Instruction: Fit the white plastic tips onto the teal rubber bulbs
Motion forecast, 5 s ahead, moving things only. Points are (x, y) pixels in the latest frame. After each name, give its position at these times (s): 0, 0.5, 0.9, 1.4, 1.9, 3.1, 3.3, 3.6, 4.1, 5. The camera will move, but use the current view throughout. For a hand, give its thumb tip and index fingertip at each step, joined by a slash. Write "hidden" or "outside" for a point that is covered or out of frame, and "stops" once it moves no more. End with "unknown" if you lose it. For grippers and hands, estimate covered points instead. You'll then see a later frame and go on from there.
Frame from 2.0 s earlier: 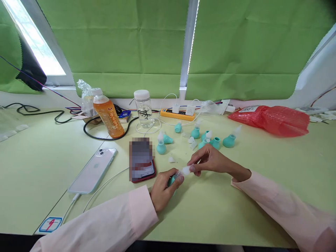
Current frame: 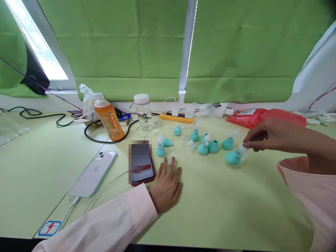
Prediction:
white plastic cone tip: (245, 147) (238, 145) stops
clear plastic connector tube: (190, 143) (190, 143) (191, 149) (192, 155) (177, 176) (175, 172) (174, 172) (174, 172) (175, 174) (176, 177)
left hand: (180, 183)/(183, 169) (179, 184)/(181, 172) (178, 184)/(181, 174) (180, 185)/(183, 172) (181, 178)/(181, 174) (180, 174)/(178, 171) (179, 173)/(178, 170) (179, 174)/(178, 170) (179, 175)/(178, 172) (182, 179)/(181, 175)
right hand: (241, 146)/(248, 148) (237, 139)/(235, 129) (195, 155)/(187, 153) (196, 155)/(192, 159) (184, 161)/(180, 156) (183, 172)/(180, 172) (185, 176)/(179, 177) (186, 177)/(177, 175) (183, 185)/(180, 186) (179, 174)/(179, 179)

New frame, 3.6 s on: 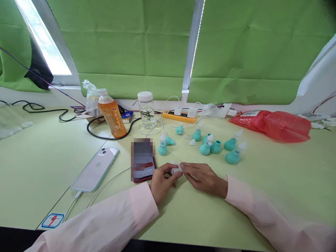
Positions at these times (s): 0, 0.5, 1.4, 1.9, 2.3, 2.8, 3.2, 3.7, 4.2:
teal rubber bulb: (170, 141) (170, 141) (170, 141) (170, 141) (170, 141) (170, 139) (198, 164) (198, 176) (200, 181)
clear plastic connector tube: (176, 171) (177, 172) (178, 175) (179, 177) (180, 174) (178, 174) (177, 170) (181, 171) (183, 177)
left hand: (181, 172)/(180, 169) (182, 173)/(180, 170) (184, 178)/(183, 174) (186, 180)/(186, 175) (182, 176)/(185, 171) (183, 176)/(182, 172) (179, 171)/(181, 166) (184, 174)/(179, 170) (189, 179)/(186, 174)
right hand: (188, 176)/(180, 173) (185, 183)/(182, 184) (182, 173)/(181, 178) (182, 174)/(184, 179) (182, 161)/(179, 164) (171, 143)/(167, 136) (196, 170)/(198, 156) (195, 185)/(194, 171) (196, 180)/(193, 177)

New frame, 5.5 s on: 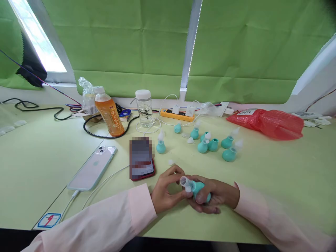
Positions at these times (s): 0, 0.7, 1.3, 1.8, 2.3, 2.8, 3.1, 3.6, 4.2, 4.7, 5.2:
teal rubber bulb: (201, 191) (170, 185) (173, 191) (176, 192) (175, 192) (181, 132) (176, 138) stops
white plastic cone tip: (171, 162) (177, 163) (193, 175) (195, 181) (193, 176) (185, 122) (178, 126) hidden hidden hidden hidden
clear plastic connector tube: (186, 183) (176, 169) (186, 181) (188, 185) (187, 182) (183, 126) (177, 131) hidden hidden hidden hidden
left hand: (193, 195)/(191, 184) (176, 171)/(177, 173) (186, 182)/(189, 188) (189, 184)/(190, 196) (188, 181)/(193, 188) (181, 174)/(185, 170) (182, 176)/(187, 174) (181, 177)/(188, 177) (181, 178)/(187, 178) (181, 179)/(186, 180) (179, 171)/(181, 167)
right hand: (195, 200)/(186, 195) (178, 167)/(175, 164) (195, 184)/(192, 180) (196, 188)/(199, 188) (194, 185)/(187, 180) (184, 123)/(193, 125) (174, 127)/(182, 132) (175, 127)/(179, 133) (166, 132)/(165, 135) (163, 137)/(161, 134) (175, 130)/(170, 122)

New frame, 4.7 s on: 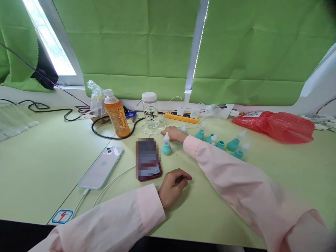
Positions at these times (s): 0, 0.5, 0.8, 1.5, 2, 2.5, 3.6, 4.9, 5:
teal rubber bulb: (210, 139) (210, 139) (210, 139) (210, 139) (210, 139) (210, 139) hidden (216, 136) (206, 163)
clear plastic connector tube: hidden (181, 126) (189, 169) (188, 174) (188, 175) (189, 175) (185, 174) (181, 174) (179, 170)
left hand: (188, 180)/(193, 181) (186, 173)/(187, 169) (189, 174)/(188, 164) (191, 177)/(187, 178) (191, 179)/(189, 178) (192, 179)/(191, 177) (187, 173)/(189, 170) (185, 176)/(184, 170) (182, 173)/(183, 165)
right hand: (168, 139)/(166, 136) (181, 132)/(176, 124) (191, 173)/(190, 168) (194, 165)/(191, 167) (193, 171)/(186, 170) (193, 180)/(187, 171) (197, 136)/(197, 136) (218, 137)/(216, 131) (207, 161)/(205, 157)

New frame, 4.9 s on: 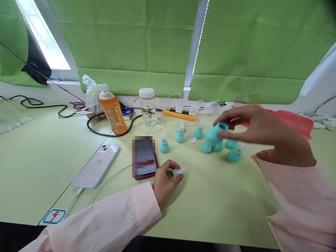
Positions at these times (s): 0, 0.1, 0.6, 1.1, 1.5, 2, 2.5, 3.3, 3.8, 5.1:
teal rubber bulb: (215, 134) (204, 161) (191, 173) (194, 179) (198, 173) (198, 178) (200, 181) (174, 185) (176, 180) (174, 183)
white plastic cone tip: (194, 140) (194, 140) (194, 140) (194, 140) (194, 140) (194, 140) (194, 140) (193, 156) (192, 169) (191, 172)
clear plastic connector tube: (179, 172) (176, 168) (179, 165) (184, 168) (183, 171) (185, 176) (185, 180) (179, 168) (186, 175) (185, 176)
left hand: (182, 174)/(181, 169) (180, 171)/(181, 163) (182, 169)/(178, 160) (185, 171)/(183, 175) (186, 172)/(185, 167) (189, 174)/(188, 174) (192, 182)/(192, 177) (181, 171)/(182, 166) (190, 181)/(187, 174) (190, 182)/(191, 177)
right hand: (217, 134)/(215, 128) (205, 160)/(203, 156) (189, 179)/(182, 163) (189, 180)/(190, 177) (195, 176)/(192, 172) (199, 174)/(195, 174) (197, 191)/(192, 186) (191, 141)/(189, 146) (197, 171)/(188, 171) (193, 171)/(184, 172)

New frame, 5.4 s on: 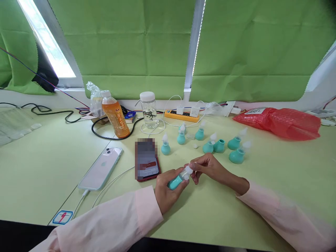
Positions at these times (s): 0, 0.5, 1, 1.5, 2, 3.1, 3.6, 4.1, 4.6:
teal rubber bulb: (175, 183) (176, 182) (175, 180) (177, 179) (240, 117) (225, 136) stops
white plastic cone tip: (189, 169) (188, 169) (187, 166) (189, 164) (266, 98) hidden (231, 125) stops
clear plastic connector tube: (185, 175) (184, 175) (184, 172) (185, 170) (255, 106) hidden (228, 129) stops
clear plastic connector tube: (195, 146) (195, 146) (195, 146) (195, 146) (195, 146) (195, 146) (191, 145) (188, 143) (192, 168)
left hand: (188, 180)/(188, 170) (186, 179)/(187, 168) (187, 179)/(184, 166) (184, 181)/(183, 170) (192, 190)/(194, 169) (197, 178)/(193, 163) (180, 167)/(183, 167) (177, 165)/(184, 164) (181, 173)/(184, 171)
right hand: (192, 168)/(189, 177) (189, 165)/(189, 180) (188, 158)/(188, 173) (189, 165)/(186, 168) (270, 95)/(262, 98) (223, 112)/(220, 108) (191, 146)/(187, 136) (187, 147)/(187, 147) (191, 172)/(187, 164)

